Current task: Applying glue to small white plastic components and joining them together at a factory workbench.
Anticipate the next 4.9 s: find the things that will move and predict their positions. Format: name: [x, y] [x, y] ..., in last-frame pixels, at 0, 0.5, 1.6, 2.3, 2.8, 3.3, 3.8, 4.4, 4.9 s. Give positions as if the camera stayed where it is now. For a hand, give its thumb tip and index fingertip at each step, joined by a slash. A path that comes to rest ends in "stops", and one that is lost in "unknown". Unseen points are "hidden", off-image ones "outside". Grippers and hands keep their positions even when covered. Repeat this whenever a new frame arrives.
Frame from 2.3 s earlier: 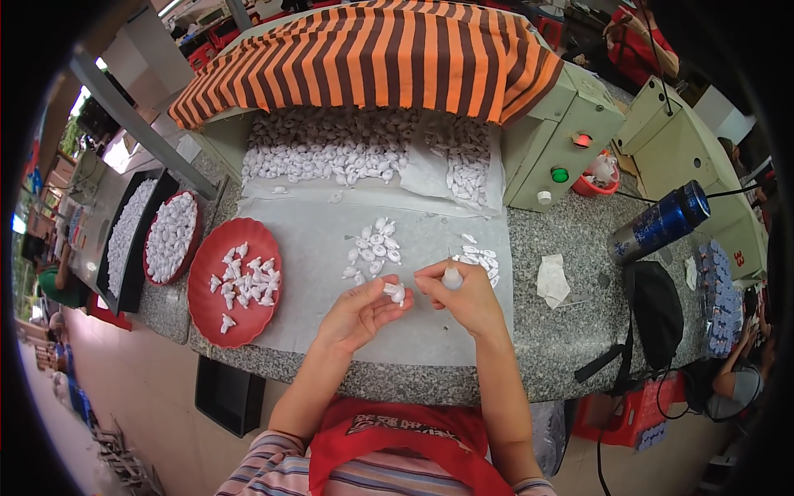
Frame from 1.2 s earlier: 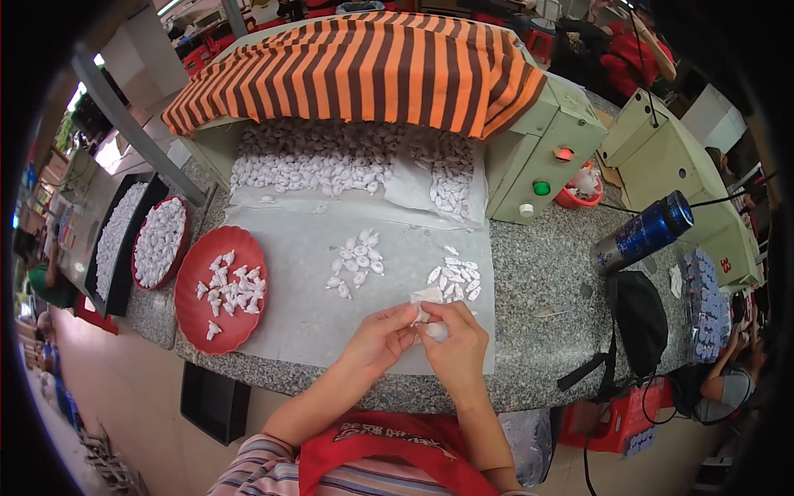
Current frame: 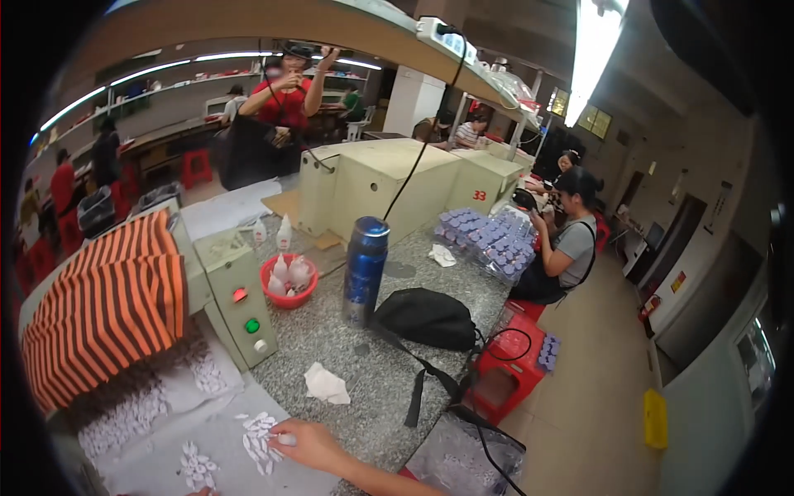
glue bottle: [285, 439] [278, 433] outside outside outside outside [286, 493] [270, 459] [280, 475]
round white plastic piece: hidden hidden [232, 488] [234, 490] [232, 489] [231, 489] [226, 487] outside [228, 492]
left hand: outside/[206, 489] [201, 478]/[202, 467] outside/[217, 479] outside/[221, 481] outside/[221, 481] outside/[219, 481] outside/[217, 482] outside/[207, 491] outside/[218, 483]
right hand: [272, 442]/[275, 431] [268, 435]/[268, 418] outside/[274, 493] outside outside/[263, 490] outside/[264, 494] outside/[268, 481] [272, 465]/[266, 452] [256, 484]/[246, 472]

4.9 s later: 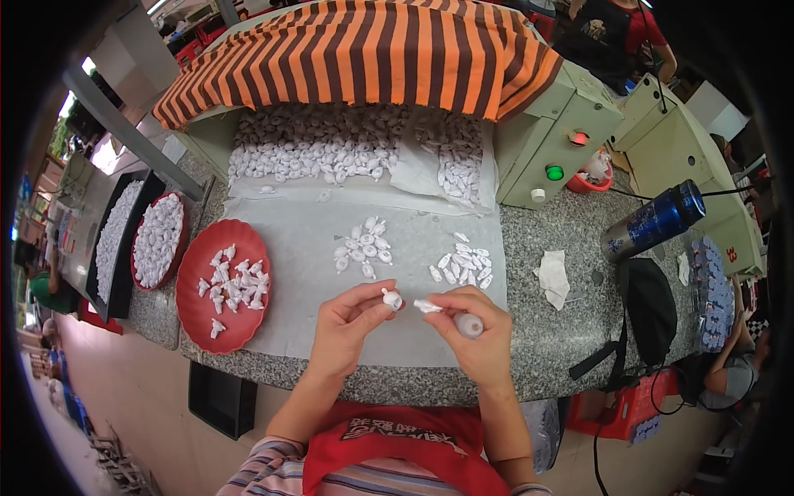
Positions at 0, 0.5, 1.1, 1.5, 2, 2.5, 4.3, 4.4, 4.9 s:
glue bottle: [469, 325] [453, 354] [450, 287] [439, 292] [420, 321] [521, 289] [481, 357] [471, 369] [461, 374]
white tissue: [553, 278] [553, 278] [553, 278] [553, 278] [553, 278] [502, 267] [550, 281] stops
round white plastic piece: [392, 299] [402, 314] [407, 307] [402, 295] [392, 297] [404, 293] hidden hidden hidden
slender white plastic piece: [426, 306] [414, 322] [413, 299] [407, 290] [410, 293] [412, 296] hidden hidden hidden
round white plastic piece: [368, 269] [368, 269] [368, 269] [368, 269] [368, 269] [368, 269] [411, 296] [407, 301] [404, 306]
left hand: [386, 307]/[390, 283] [398, 325]/[404, 299] [397, 300]/[405, 298] [396, 293]/[402, 288] [390, 304]/[394, 287] [388, 281]/[408, 288] [394, 300]/[406, 275] [393, 306]/[404, 278] [392, 312]/[398, 286]
right hand: [433, 314]/[438, 296] [426, 332]/[431, 322] [420, 298]/[424, 291] [410, 297]/[415, 289] [404, 313]/[407, 301] [505, 283]/[510, 279] [460, 357]/[482, 327] [454, 364]/[474, 335] [442, 365]/[458, 340]

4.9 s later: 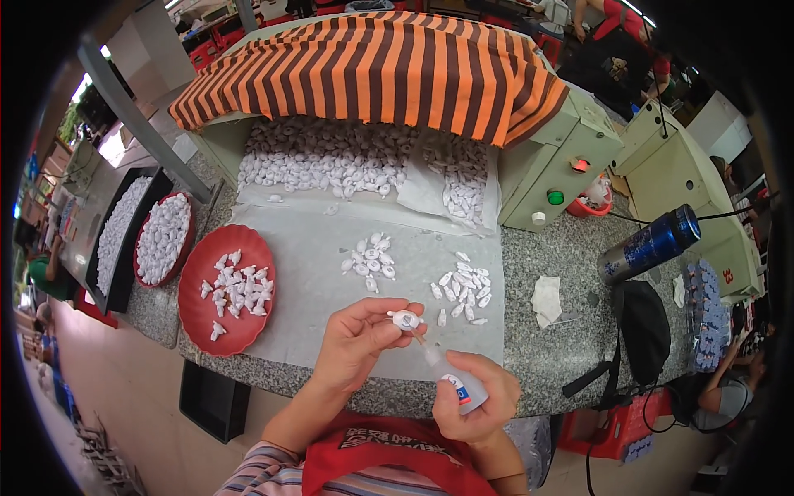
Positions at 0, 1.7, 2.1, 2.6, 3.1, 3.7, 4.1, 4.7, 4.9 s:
glue bottle: [459, 386] [457, 387] [474, 303] [464, 309] [456, 347] [456, 356] [456, 353] [447, 297] [443, 302]
round white plastic piece: [406, 320] [400, 320] [390, 308] [388, 314] [400, 319] [406, 322] [410, 323] [416, 327] [413, 330]
slender white plastic piece: hidden hidden hidden [431, 301] [417, 327] [417, 330] [420, 331] hidden hidden
left hand: [394, 325]/[401, 300] [393, 329]/[400, 304] [384, 316]/[387, 292] [375, 316]/[381, 297] [393, 326]/[399, 304] [398, 331]/[405, 305] [405, 331]/[413, 310] [408, 321]/[422, 313] [406, 323]/[419, 313]
right hand: [440, 377]/[458, 353] [442, 378]/[454, 354] [466, 299]/[464, 289] [431, 314]/[439, 301] [429, 335]/[434, 325] [425, 343]/[430, 330] [425, 338]/[433, 331] [423, 313]/[426, 309] [421, 316]/[425, 311]

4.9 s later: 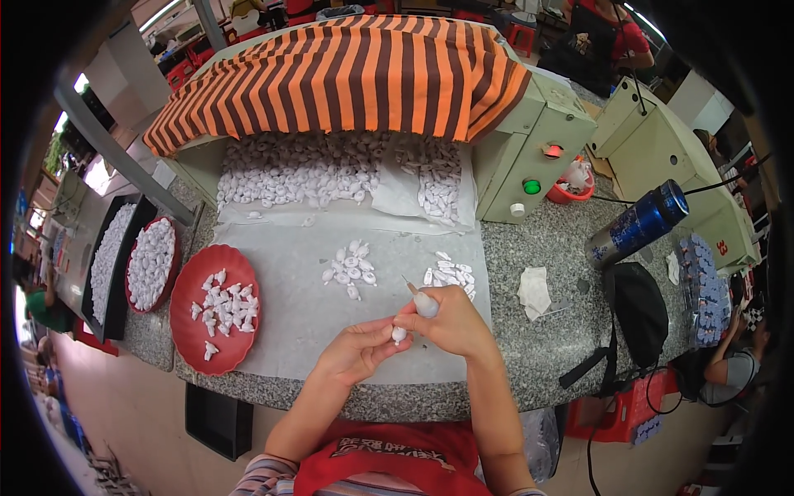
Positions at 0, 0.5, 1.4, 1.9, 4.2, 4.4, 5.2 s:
glue bottle: [424, 304] [361, 352] [448, 337] [449, 344] [426, 389] [430, 383] [456, 277]
round white plastic piece: [398, 334] [333, 332] hidden hidden hidden hidden hidden
round white plastic piece: [352, 291] [352, 291] [355, 295] [377, 318] [371, 329] stops
left hand: [389, 327]/[403, 316] [341, 342]/[343, 320] [357, 300]/[357, 288] [382, 332]/[382, 305] [372, 343]/[372, 315] stops
right hand: [402, 319]/[407, 314] [346, 355]/[339, 323] [419, 340]/[426, 313] [437, 352]/[455, 314] [407, 380]/[413, 362] [415, 375]/[419, 358] [440, 275]/[446, 269]

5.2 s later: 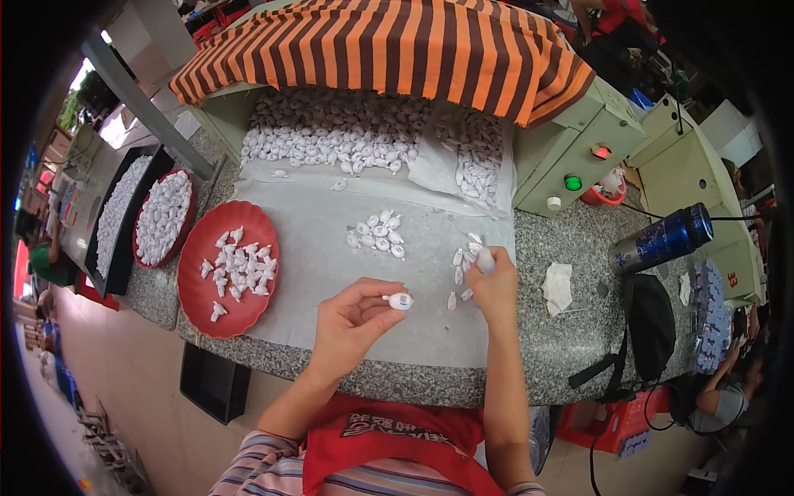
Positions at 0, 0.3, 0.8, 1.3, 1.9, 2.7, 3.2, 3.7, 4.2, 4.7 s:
glue bottle: [485, 262] [458, 254] [474, 328] [464, 333] [445, 278] [419, 314] [374, 311] [420, 309] [453, 304] [460, 349]
round white plastic piece: [401, 300] [388, 295] [409, 300] [410, 309] [409, 305] [375, 295] [332, 293] hidden hidden hidden
slender white plastic piece: hidden hidden [432, 310] [423, 315] [406, 309] [387, 301] [344, 301] hidden hidden hidden
left hand: [398, 316]/[398, 288] [388, 309]/[388, 285] [404, 315]/[405, 282] [405, 321]/[409, 296] [399, 298]/[413, 297] [373, 304]/[373, 282] [327, 299]/[326, 280] [341, 242]/[341, 229] [398, 288]/[405, 267] [404, 296]/[406, 269]
right hand: [470, 258]/[476, 253] [456, 257]/[468, 251] [440, 319]/[442, 305] [429, 324]/[431, 314] [417, 291]/[418, 293] [391, 309]/[394, 300] [349, 308]/[353, 296] [391, 311]/[398, 287] [437, 311]/[459, 279] [445, 343]/[457, 318]

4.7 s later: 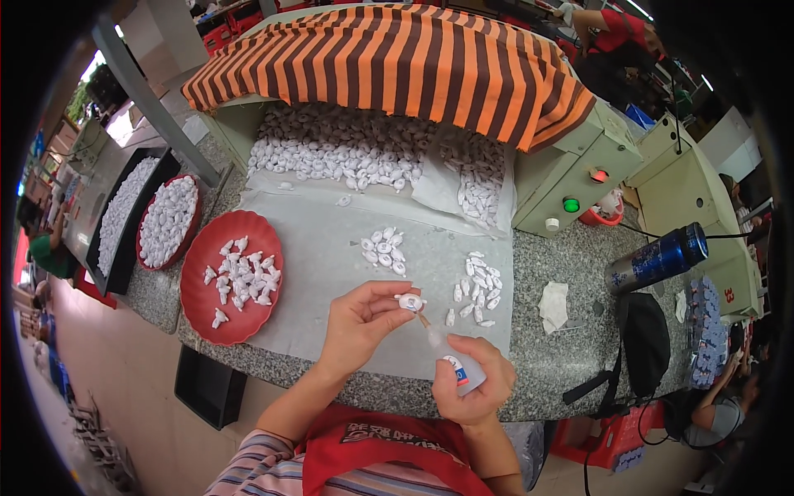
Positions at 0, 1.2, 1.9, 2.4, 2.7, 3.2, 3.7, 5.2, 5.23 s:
glue bottle: [458, 366] [451, 377] [455, 376] [455, 382] [460, 378] [499, 366] [457, 382] [462, 363] [459, 364]
round white plastic piece: [411, 303] [409, 312] [408, 314] [407, 316] [406, 316] [403, 313] [405, 320] [408, 329] [407, 329]
right hand: [444, 359]/[456, 336] [440, 370]/[447, 351] [442, 367]/[450, 348] [442, 372]/[450, 353] [447, 368]/[456, 347] [490, 359]/[494, 338] [442, 374]/[452, 352] [434, 343]/[439, 337] [432, 344]/[437, 338]

